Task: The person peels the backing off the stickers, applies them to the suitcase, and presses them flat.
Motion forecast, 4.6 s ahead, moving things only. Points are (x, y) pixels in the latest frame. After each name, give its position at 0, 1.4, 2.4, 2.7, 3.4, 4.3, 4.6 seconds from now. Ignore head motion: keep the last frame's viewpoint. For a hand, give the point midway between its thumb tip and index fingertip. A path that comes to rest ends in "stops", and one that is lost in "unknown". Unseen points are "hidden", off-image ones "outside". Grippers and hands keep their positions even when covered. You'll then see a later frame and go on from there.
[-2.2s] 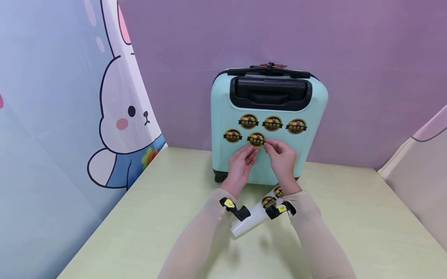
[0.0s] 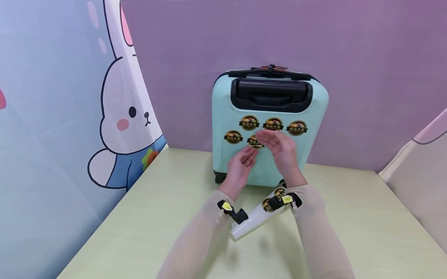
left hand: (249, 148) (247, 155) (250, 174) (252, 181) (254, 190) (256, 203) (258, 205)
right hand: (268, 131) (262, 132) (258, 139) (257, 140) (255, 155) (266, 189) (272, 197)

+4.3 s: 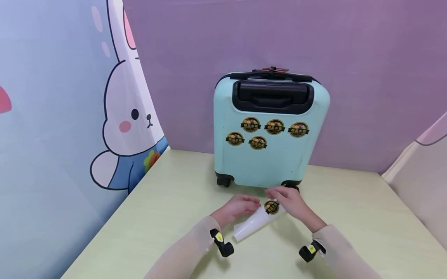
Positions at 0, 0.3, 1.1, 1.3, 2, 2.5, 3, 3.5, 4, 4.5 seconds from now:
round black and gold sticker: (272, 207) (272, 207) (275, 213) (276, 212) (284, 203) (283, 198) (279, 198) stops
white sticker backing sheet: (260, 219) (260, 219) (263, 221) (264, 220) (272, 217) (272, 216) (271, 216) (270, 216) (269, 217) (277, 220)
left hand: (258, 205) (259, 207) (265, 208) (266, 205) (273, 201) (274, 201) (273, 199) stops
right hand: (268, 191) (274, 199) (276, 213) (279, 212) (280, 206) (278, 203) (274, 206) (273, 204) (273, 204) (278, 204)

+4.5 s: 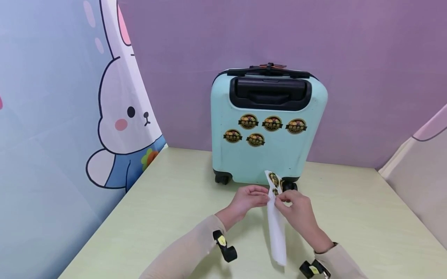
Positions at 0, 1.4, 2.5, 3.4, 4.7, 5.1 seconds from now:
white sticker backing sheet: (275, 217) (267, 212) (249, 208) (258, 218) stops
left hand: (268, 196) (261, 194) (251, 199) (247, 188) (268, 189) (271, 195)
right hand: (276, 201) (281, 197) (286, 198) (285, 197) (284, 187) (281, 187)

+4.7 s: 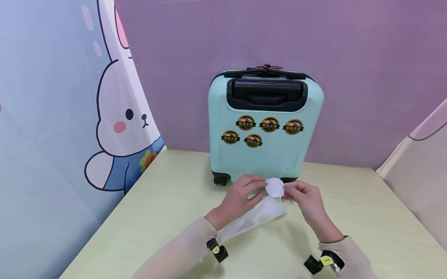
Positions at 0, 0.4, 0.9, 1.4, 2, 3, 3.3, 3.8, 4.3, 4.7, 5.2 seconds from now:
round black and gold sticker: (275, 188) (273, 187) (269, 189) (269, 190) (271, 193) (269, 186) (267, 178) (263, 172) stops
left hand: (265, 189) (268, 196) (267, 198) (264, 200) (263, 202) (261, 193) (258, 185) (254, 178) (255, 177) stops
right hand: (282, 187) (279, 187) (277, 190) (278, 193) (280, 197) (283, 189) (283, 184) (277, 175) (274, 172) stops

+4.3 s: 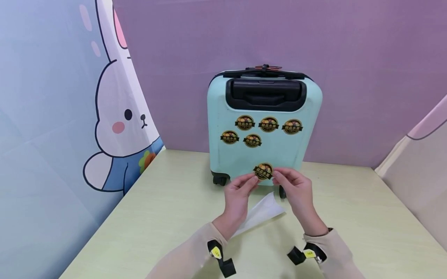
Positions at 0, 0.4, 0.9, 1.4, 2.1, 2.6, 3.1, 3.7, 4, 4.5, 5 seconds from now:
round black and gold sticker: (263, 171) (263, 172) (264, 173) (266, 166) (269, 156) (272, 151) (276, 146) stops
left hand: (255, 177) (256, 178) (258, 178) (260, 171) (264, 160) (267, 156) (271, 151) stops
right hand: (273, 172) (272, 173) (273, 173) (276, 165) (277, 154) (280, 149) (283, 145) (286, 145) (287, 145) stops

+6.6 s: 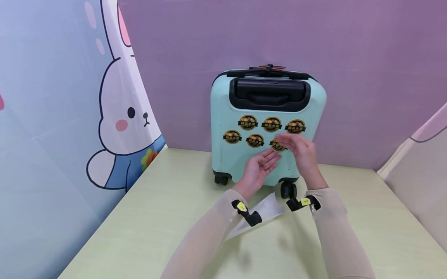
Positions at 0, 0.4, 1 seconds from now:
left hand: (270, 155) (268, 160) (263, 170)

